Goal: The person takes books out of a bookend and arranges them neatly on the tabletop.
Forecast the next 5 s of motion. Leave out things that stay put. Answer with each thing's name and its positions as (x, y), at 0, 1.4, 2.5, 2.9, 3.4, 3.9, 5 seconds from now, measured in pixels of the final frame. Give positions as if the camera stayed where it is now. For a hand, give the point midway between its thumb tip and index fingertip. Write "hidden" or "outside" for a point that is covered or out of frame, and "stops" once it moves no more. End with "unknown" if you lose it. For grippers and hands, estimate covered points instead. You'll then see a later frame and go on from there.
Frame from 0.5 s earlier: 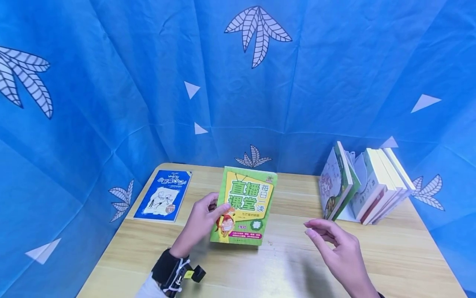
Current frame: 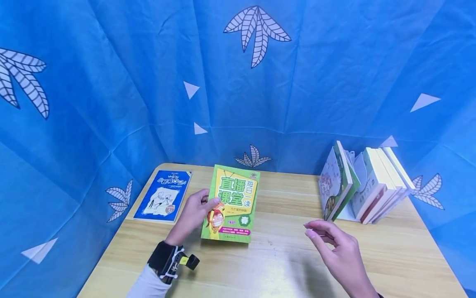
lime green and yellow book: (232, 204) (215, 203) (213, 202) (211, 202) (208, 200) (207, 199) (204, 198)
left hand: (213, 197) (199, 196) (196, 200) (194, 202) (191, 199) (190, 196) (185, 193)
right hand: (303, 231) (312, 228) (350, 195) (346, 191) (342, 188) (342, 196) (340, 194)

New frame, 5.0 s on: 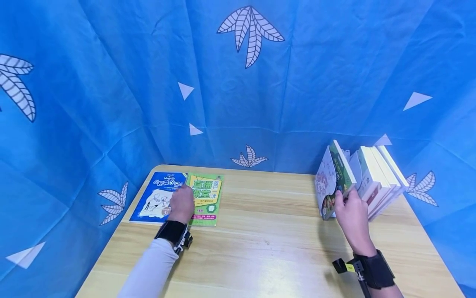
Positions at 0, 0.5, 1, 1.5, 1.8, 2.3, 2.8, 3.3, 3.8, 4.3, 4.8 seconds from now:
dark green book with cartoon children: (340, 180) (340, 179) (340, 179) (340, 180) (341, 181) (344, 186) (348, 193) (356, 193) (370, 189) (381, 191) (390, 192)
left hand: (181, 195) (185, 198) (190, 202) (190, 199) (192, 196) (199, 200) (208, 205) (211, 207) (213, 206) (214, 206) (217, 206)
right hand: (336, 193) (337, 196) (337, 196) (339, 196) (340, 197) (349, 203) (354, 201) (363, 203) (383, 203) (402, 200) (414, 202)

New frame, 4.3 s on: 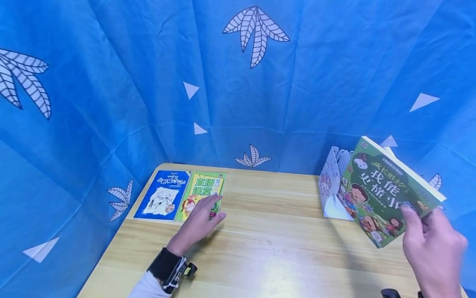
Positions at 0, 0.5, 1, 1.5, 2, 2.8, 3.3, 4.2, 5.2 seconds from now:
dark green book with cartoon children: (385, 192) (394, 194) (382, 198) (346, 207) (321, 213) (286, 230) (279, 238) (274, 230) (260, 210)
left hand: (217, 205) (220, 205) (222, 205) (228, 206) (231, 210) (242, 217) (249, 229) (243, 221) (234, 206)
right hand: (407, 202) (420, 204) (407, 211) (367, 213) (340, 218) (304, 231) (301, 244) (297, 233) (314, 220)

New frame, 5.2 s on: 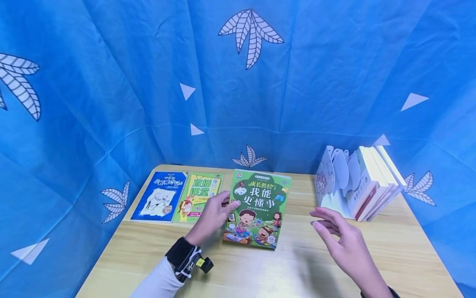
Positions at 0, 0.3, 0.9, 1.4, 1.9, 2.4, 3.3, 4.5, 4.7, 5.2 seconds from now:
dark green book with cartoon children: (257, 209) (254, 206) (249, 204) (247, 204) (241, 204) stops
left hand: (231, 206) (228, 203) (226, 200) (223, 200) (219, 201) (216, 202) (217, 200) stops
right hand: (309, 218) (315, 215) (334, 208) (351, 202) (363, 197) (365, 194) (358, 193) (357, 191) stops

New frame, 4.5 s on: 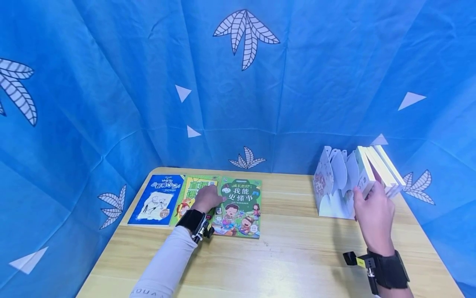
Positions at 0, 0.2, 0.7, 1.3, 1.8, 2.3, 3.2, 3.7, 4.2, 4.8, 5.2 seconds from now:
pale green and white illustrated book: (363, 178) (363, 178) (363, 177) (364, 179) (364, 185) (372, 184) (387, 182) (395, 183) (378, 187) (344, 198) (324, 207)
left hand: (216, 200) (217, 201) (214, 200) (214, 200) (214, 203) (218, 200) (222, 197) (225, 198) (229, 199) (237, 200) (242, 202)
right hand: (356, 192) (357, 192) (358, 189) (362, 190) (366, 196) (377, 195) (413, 185) (426, 180) (412, 185) (372, 190) (348, 198)

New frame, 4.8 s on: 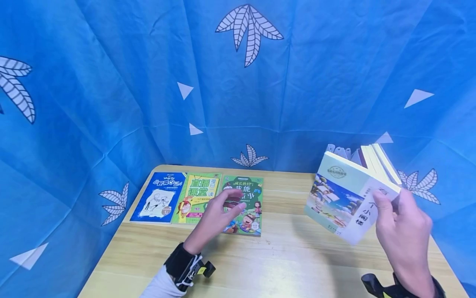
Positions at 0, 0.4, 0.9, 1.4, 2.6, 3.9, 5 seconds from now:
pale green and white illustrated book: (348, 198) (327, 206) (307, 219) (296, 225) (292, 222) (288, 210) (289, 211)
left hand: (239, 198) (244, 200) (256, 203) (264, 208) (263, 217) (269, 193) (267, 200)
right hand: (377, 189) (352, 197) (326, 207) (314, 213) (315, 206) (335, 201) (366, 201)

